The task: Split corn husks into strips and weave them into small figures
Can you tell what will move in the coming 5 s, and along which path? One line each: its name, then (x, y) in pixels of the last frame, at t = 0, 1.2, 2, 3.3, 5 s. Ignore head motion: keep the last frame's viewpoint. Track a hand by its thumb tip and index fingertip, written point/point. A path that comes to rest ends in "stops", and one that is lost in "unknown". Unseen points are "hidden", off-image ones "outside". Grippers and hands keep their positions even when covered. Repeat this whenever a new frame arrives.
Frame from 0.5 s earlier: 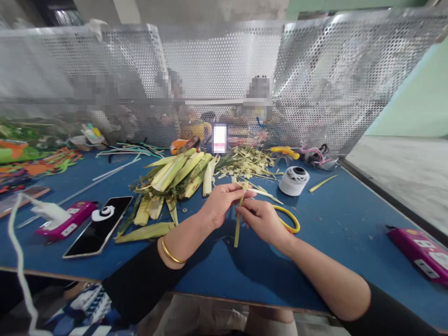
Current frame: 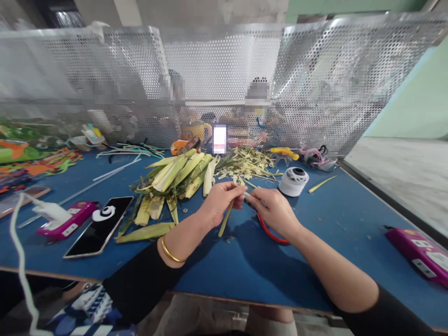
long pale green corn husk strip: (232, 203) (247, 198) (251, 193) (247, 198) (234, 191)
left hand: (247, 188)/(244, 192) (254, 194)/(253, 200) unknown
right hand: (249, 195)/(252, 203) (257, 183)/(256, 191) (254, 188)/(255, 196) (255, 193)/(252, 198) (239, 217)/(239, 219)

